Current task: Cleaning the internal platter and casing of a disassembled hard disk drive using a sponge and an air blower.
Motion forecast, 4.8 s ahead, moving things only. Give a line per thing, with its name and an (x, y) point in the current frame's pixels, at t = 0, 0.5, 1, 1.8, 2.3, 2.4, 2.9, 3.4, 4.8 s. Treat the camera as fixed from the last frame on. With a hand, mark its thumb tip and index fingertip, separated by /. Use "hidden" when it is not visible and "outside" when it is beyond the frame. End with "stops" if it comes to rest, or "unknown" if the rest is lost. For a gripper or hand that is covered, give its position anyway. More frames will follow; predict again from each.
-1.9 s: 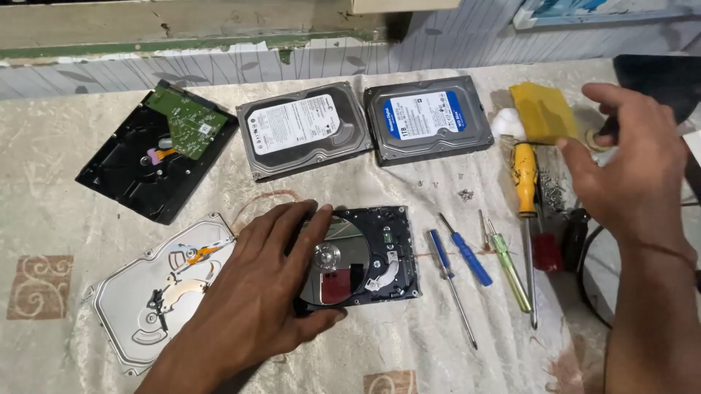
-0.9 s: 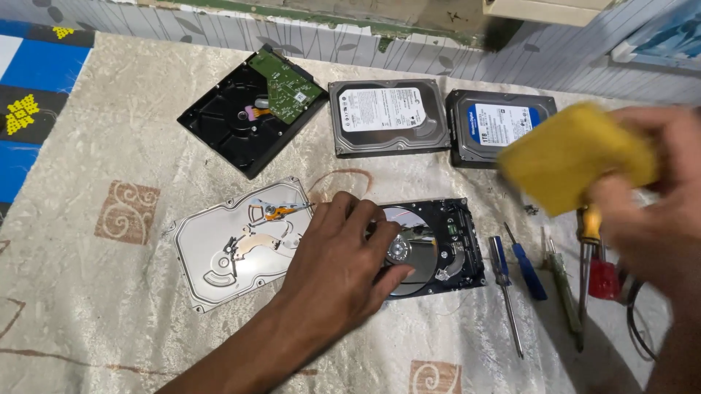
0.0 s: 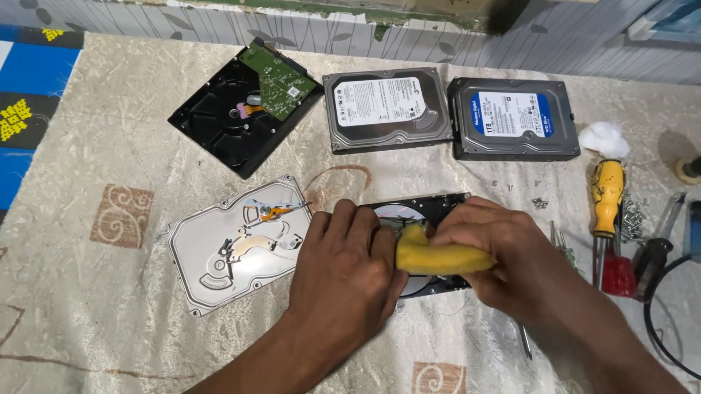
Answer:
yellow sponge: (438, 254) (438, 242) (430, 235) (485, 237) (439, 237) (440, 238) (473, 248) (458, 228) (445, 242)
left hand: (410, 259)/(383, 237) (411, 259)/(385, 237) (410, 259)/(387, 229) (414, 265)/(376, 235) (396, 269)/(391, 239) (402, 264)/(387, 241) (409, 264)/(380, 240) (387, 290)/(411, 234) (390, 282)/(406, 235)
right hand: (458, 254)/(428, 256) (460, 263)/(417, 233) (450, 255)/(414, 209) (487, 249)/(457, 226) (474, 255)/(417, 210) (466, 258)/(415, 223) (456, 265)/(449, 258) (454, 234)/(434, 203) (467, 253)/(425, 209)

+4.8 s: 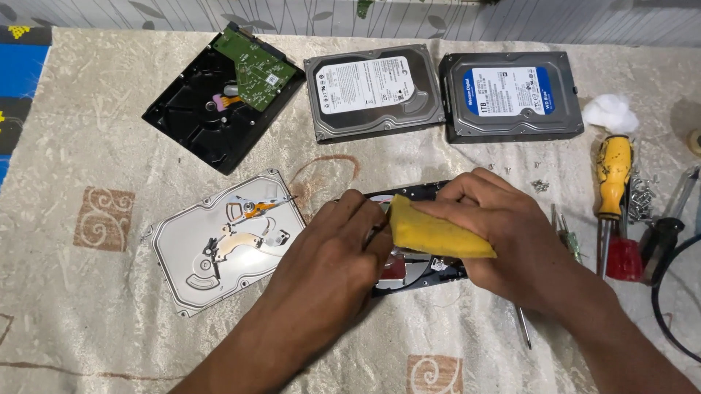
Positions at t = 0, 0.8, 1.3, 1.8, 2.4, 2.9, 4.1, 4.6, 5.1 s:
yellow sponge: (437, 232) (488, 232) (434, 233) (435, 264) (437, 350) (439, 233) (470, 271) (458, 241) (458, 264)
left hand: (379, 277)/(394, 227) (384, 284)/(391, 217) (374, 278)/(389, 236) (392, 278)/(387, 242) (386, 255)/(370, 248) (379, 270)/(401, 240) (361, 277)/(391, 232) (367, 277)/(394, 222) (356, 274)/(391, 232)
right hand: (462, 242)/(415, 198) (470, 239)/(444, 211) (461, 255)/(413, 207) (445, 277)/(426, 272) (433, 338)/(406, 315) (442, 240)/(416, 209) (453, 272)/(428, 251) (470, 265)/(441, 215) (473, 274)/(439, 252)

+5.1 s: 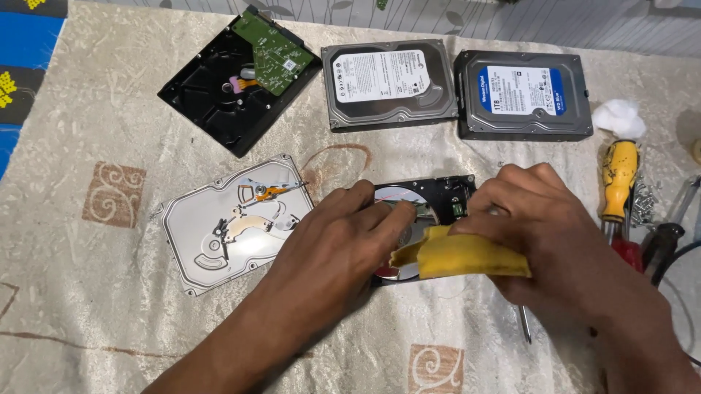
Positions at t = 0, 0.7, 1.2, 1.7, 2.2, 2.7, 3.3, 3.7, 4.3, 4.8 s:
yellow sponge: (466, 255) (449, 282) (485, 247) (452, 246) (450, 257) (440, 287) (462, 267) (504, 204) (458, 247) (443, 217)
open hard drive with exposed platter: (416, 228) (413, 221) (416, 229) (415, 229) (414, 229) (414, 230) (415, 231) (438, 235) (420, 223) (419, 238)
left hand: (364, 261)/(403, 220) (365, 245)/(402, 227) (356, 244)/(408, 223) (357, 247)/(408, 223) (366, 254)/(406, 210) (377, 245)/(404, 215) (349, 236)/(399, 209) (418, 244)/(408, 213) (401, 259)/(396, 242) (390, 260)/(413, 218)
right hand: (479, 266)/(448, 242) (448, 283)/(413, 249) (470, 262)/(447, 227) (458, 260)/(442, 248) (454, 268)/(437, 242) (464, 285)/(420, 258) (479, 269)/(448, 245) (488, 222)/(481, 185) (467, 256)/(448, 250) (458, 237)/(436, 233)

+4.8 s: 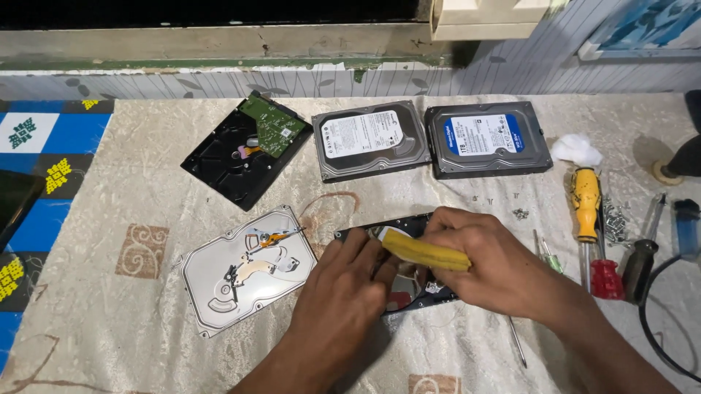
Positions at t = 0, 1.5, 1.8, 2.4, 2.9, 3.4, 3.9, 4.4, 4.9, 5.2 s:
yellow sponge: (424, 251) (454, 220) (398, 233) (431, 212) (427, 267) (416, 272) (411, 258) (412, 255) (420, 272) (430, 251)
left hand: (379, 293)/(396, 253) (391, 289)/(394, 234) (391, 287)/(389, 261) (372, 300)/(391, 262) (370, 300)/(390, 258) (383, 290)/(379, 277) (384, 289)/(383, 266) (380, 287)/(379, 271) (383, 294)/(377, 283) (381, 300)/(381, 273)
right hand: (440, 268)/(419, 265) (442, 237)/(453, 215) (391, 246)/(400, 218) (426, 235)/(423, 210) (425, 285)/(430, 282) (424, 291)/(438, 302) (414, 274)/(423, 281) (412, 265)/(399, 239) (404, 277)/(429, 292) (417, 275)/(419, 236)

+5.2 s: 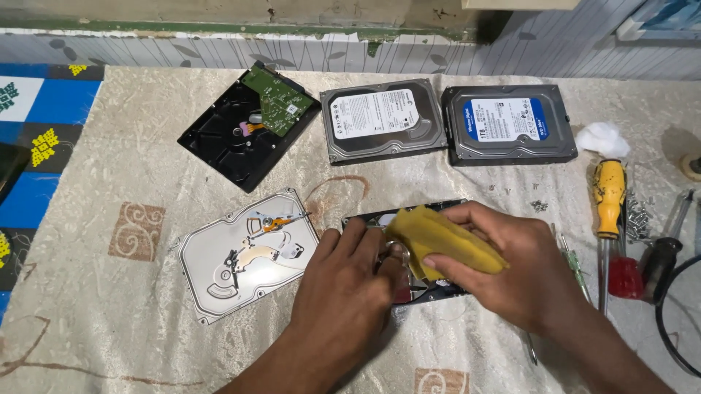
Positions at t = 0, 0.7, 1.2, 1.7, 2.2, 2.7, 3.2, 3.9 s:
yellow sponge: (444, 241) (410, 231) (432, 251) (420, 229) (424, 225) (437, 265) (425, 263) (438, 272)
left hand: (389, 289)/(390, 262) (395, 272)/(389, 270) (397, 267)/(388, 278) (398, 272)/(396, 262) (403, 300)/(389, 264) (390, 278)/(383, 268) (393, 280)/(385, 274) (400, 284)/(385, 272)
right hand: (429, 265)/(433, 224) (407, 243)/(407, 217) (416, 275)/(434, 251) (413, 246)/(438, 210) (415, 239)/(447, 206) (420, 283)/(440, 249) (418, 287)/(421, 257) (423, 297)/(435, 269)

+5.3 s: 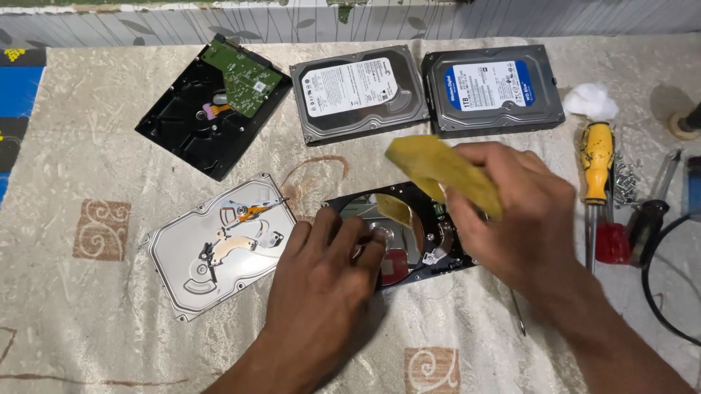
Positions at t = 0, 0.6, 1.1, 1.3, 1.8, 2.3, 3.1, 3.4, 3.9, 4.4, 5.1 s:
yellow sponge: (442, 172) (436, 211) (493, 201) (517, 172) (532, 166) (633, 85) (609, 95) stops
open hard drive with exposed platter: (399, 235) (396, 236) (408, 237) (412, 234) (409, 234) (408, 235) (410, 234) stops
left hand: (375, 282)/(376, 236) (383, 272)/(383, 230) (415, 308)/(386, 188) (412, 300)/(388, 185) (401, 288)/(391, 176) (402, 291)/(394, 185) (402, 290)/(394, 189) (407, 286)/(390, 186) stops
right hand: (447, 185)/(456, 162) (453, 221)/(462, 196) (479, 228)/(507, 226) (498, 199)/(542, 172) (532, 168)/(552, 154) (648, 100)/(695, 78) (609, 116)/(646, 94) unknown

